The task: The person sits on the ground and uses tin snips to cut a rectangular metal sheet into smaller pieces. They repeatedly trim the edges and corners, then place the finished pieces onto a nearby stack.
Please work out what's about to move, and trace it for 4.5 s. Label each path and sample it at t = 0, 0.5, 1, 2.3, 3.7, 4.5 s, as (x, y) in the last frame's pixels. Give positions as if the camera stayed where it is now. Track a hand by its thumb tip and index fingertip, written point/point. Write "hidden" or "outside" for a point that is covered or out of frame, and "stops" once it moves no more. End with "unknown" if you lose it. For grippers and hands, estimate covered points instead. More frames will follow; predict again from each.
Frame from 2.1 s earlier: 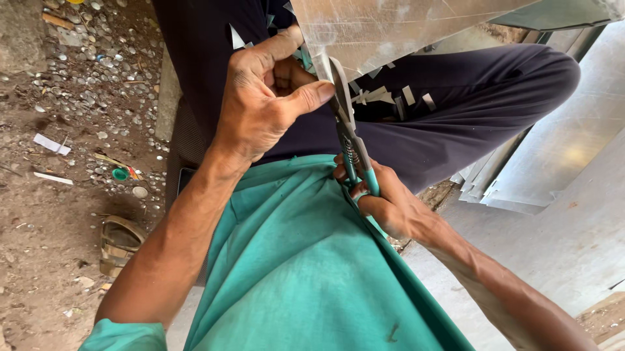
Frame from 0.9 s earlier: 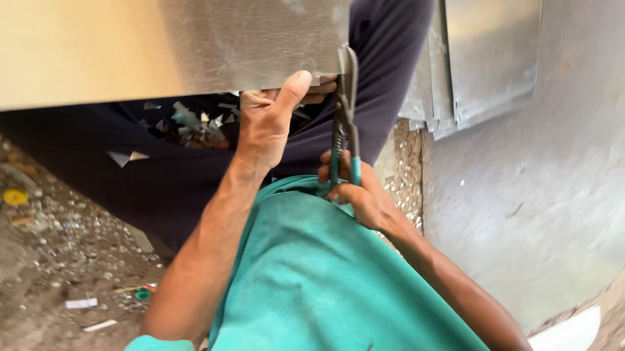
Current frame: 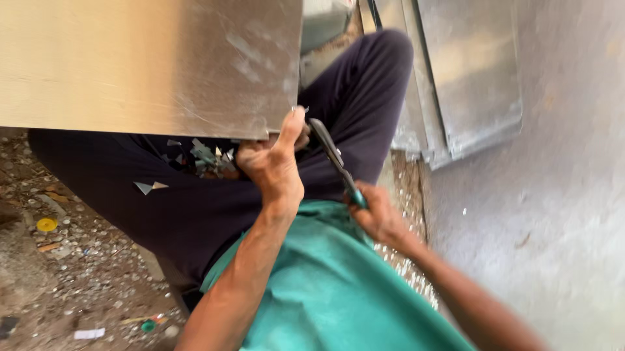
tin snips with teal handles: (338, 164) (321, 148) (331, 171) (329, 149) (262, 163) (302, 163)
shiny rectangular metal sheet: (151, 66) (168, 17) (174, 25) (427, 53) stops
shiny rectangular metal sheet: hidden outside outside outside (176, 79) (169, 117)
left hand: (293, 119)/(285, 121) (297, 112)/(285, 104) (228, 134)/(202, 103) (52, 17)/outside (170, 160)/(146, 127) (132, 129)/(180, 151)
right hand: (355, 207)/(349, 205) (333, 204)/(328, 201) (333, 202)/(327, 202) (335, 193)/(328, 191) (302, 223)/(282, 205) (340, 206)/(328, 198)

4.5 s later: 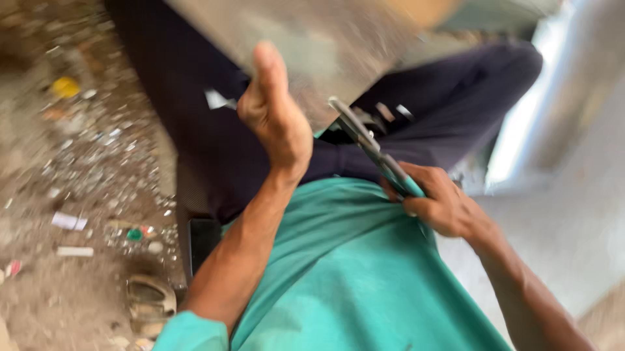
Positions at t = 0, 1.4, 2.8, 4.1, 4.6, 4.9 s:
tin snips with teal handles: (373, 148) (385, 130) (390, 129) (360, 131) (356, 165) (335, 162)
shiny rectangular metal sheet: (312, 49) (244, 40) (303, 62) (255, 47) (247, 50) (231, 56)
left hand: (267, 42)/(291, 90) (372, 61)/(364, 70) (405, 77)/(400, 70) (284, 124)/(277, 116) (301, 119)/(301, 112) (115, 83)/(116, 79)
right hand: (399, 203)/(386, 191) (406, 178)/(407, 176) (371, 191)/(363, 184) (388, 175)/(375, 169) (374, 215)/(358, 198) (365, 219)/(342, 196)

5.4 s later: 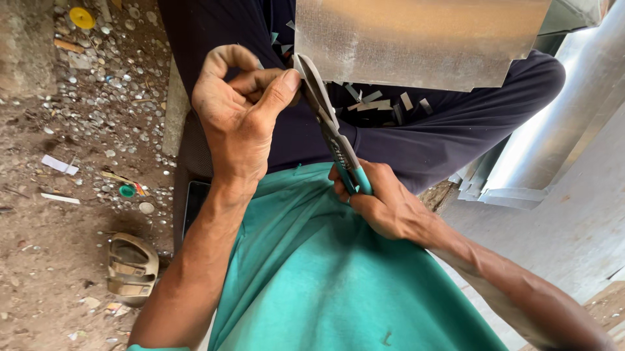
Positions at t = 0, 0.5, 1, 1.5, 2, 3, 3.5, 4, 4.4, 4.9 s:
tin snips with teal handles: (333, 132) (344, 147) (390, 150) (392, 165) (390, 158) (365, 97) (368, 103) (416, 131) (415, 154) (420, 137)
shiny rectangular metal sheet: (415, 41) (423, 19) outside outside outside outside outside outside (484, 29) (503, 57)
left hand: (292, 77)/(258, 63) (321, 3)/(313, 6) (486, 9)/(455, 63) (501, 90)/(466, 86) (519, 28)/(511, 36) (255, 57)/(226, 55) (251, 57)/(231, 49) outside (377, 42)/(372, 61) (443, 63)/(447, 59)
right hand: (355, 201)/(339, 182) (382, 196)/(377, 196) (389, 205)/(386, 201) (392, 206)/(388, 203) (393, 206)/(390, 199) (430, 145)/(397, 130) (419, 130)/(413, 131) (413, 190)/(408, 191) (414, 217)/(394, 191) (401, 206)/(391, 185)

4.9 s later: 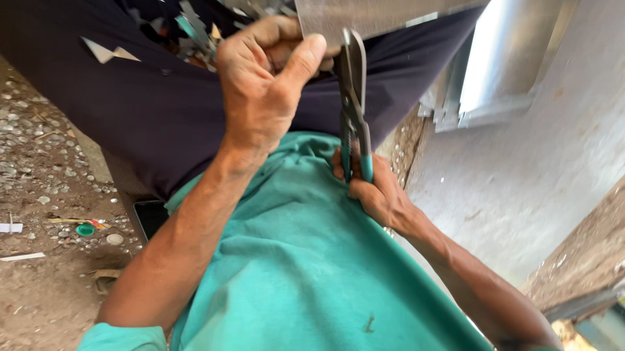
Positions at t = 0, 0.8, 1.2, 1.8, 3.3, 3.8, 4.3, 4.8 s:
tin snips with teal handles: (354, 112) (385, 128) (402, 108) (397, 117) (301, 102) (326, 103) (377, 120) (381, 111)
shiny rectangular metal sheet: (376, 15) outside outside outside outside outside outside outside
left hand: (320, 40)/(326, 33) outside (402, 33)/(396, 28) (398, 29)/(394, 16) (239, 90)/(204, 32) (231, 64)/(202, 30) (228, 67)/(241, 64) (241, 66)/(256, 49)
right hand: (355, 190)/(341, 170) (385, 195)/(366, 169) (387, 180)/(371, 149) (386, 184)/(372, 173) (347, 163)/(335, 158) (368, 157)/(355, 150) (378, 188)/(358, 166) (380, 183)/(359, 159)

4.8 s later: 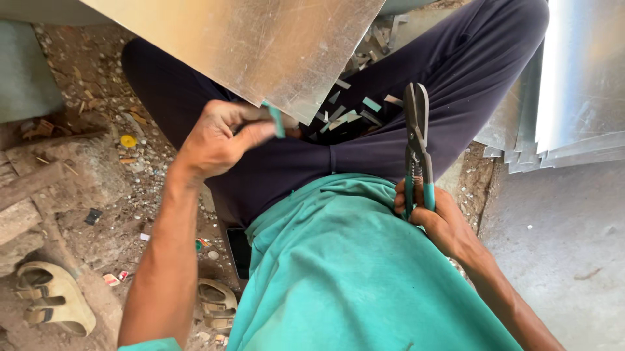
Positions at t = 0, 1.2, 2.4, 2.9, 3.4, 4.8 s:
tin snips with teal handles: (418, 148) (438, 124) (422, 160) (406, 162) (398, 139) (385, 156)
shiny rectangular metal sheet: (259, 47) (306, 38) (303, 31) (306, 42) (303, 53) outside
left hand: (270, 130)/(283, 116) (462, 78)/(454, 63) (440, 84)/(425, 71) (311, 111)/(317, 114) (292, 128)/(285, 113) (398, 62)/(394, 46)
right hand: (418, 220)/(398, 195) (407, 191)/(396, 177) (419, 221)/(403, 202) (437, 223)/(415, 201) (440, 201)/(418, 177) (394, 186)/(386, 181)

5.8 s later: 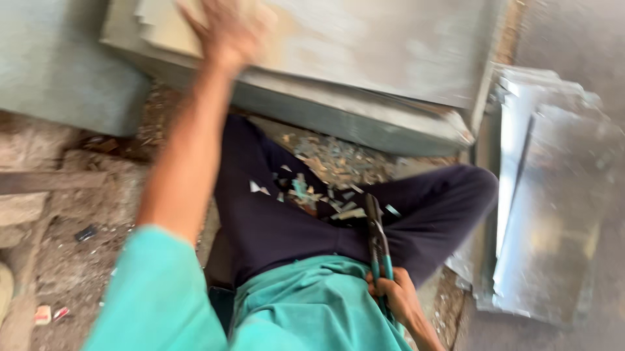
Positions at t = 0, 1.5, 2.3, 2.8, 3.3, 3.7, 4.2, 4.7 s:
tin snips with teal handles: (379, 244) (330, 221) (367, 220) (372, 223) (392, 247) (372, 224) (390, 227) (328, 219)
mottled metal sheet with printed text: (327, 44) (324, 144) (280, 157) (288, 152) (277, 137) (314, 151) (334, 162) (257, 154)
left hand: (276, 29)/outside (272, 133)/(275, 166) (346, 176)/(347, 174) (344, 178)/(345, 176) (335, 175)/(333, 172) (370, 179)/(371, 173) (392, 184)/(394, 179) (261, 186)/(244, 162)
right hand: (377, 286)/(367, 281) (335, 266)/(336, 267) (349, 275)/(351, 241) (365, 267)/(361, 265) (384, 287)/(382, 286) (348, 276)/(343, 253) (361, 274)/(356, 265) (353, 271)/(335, 250)

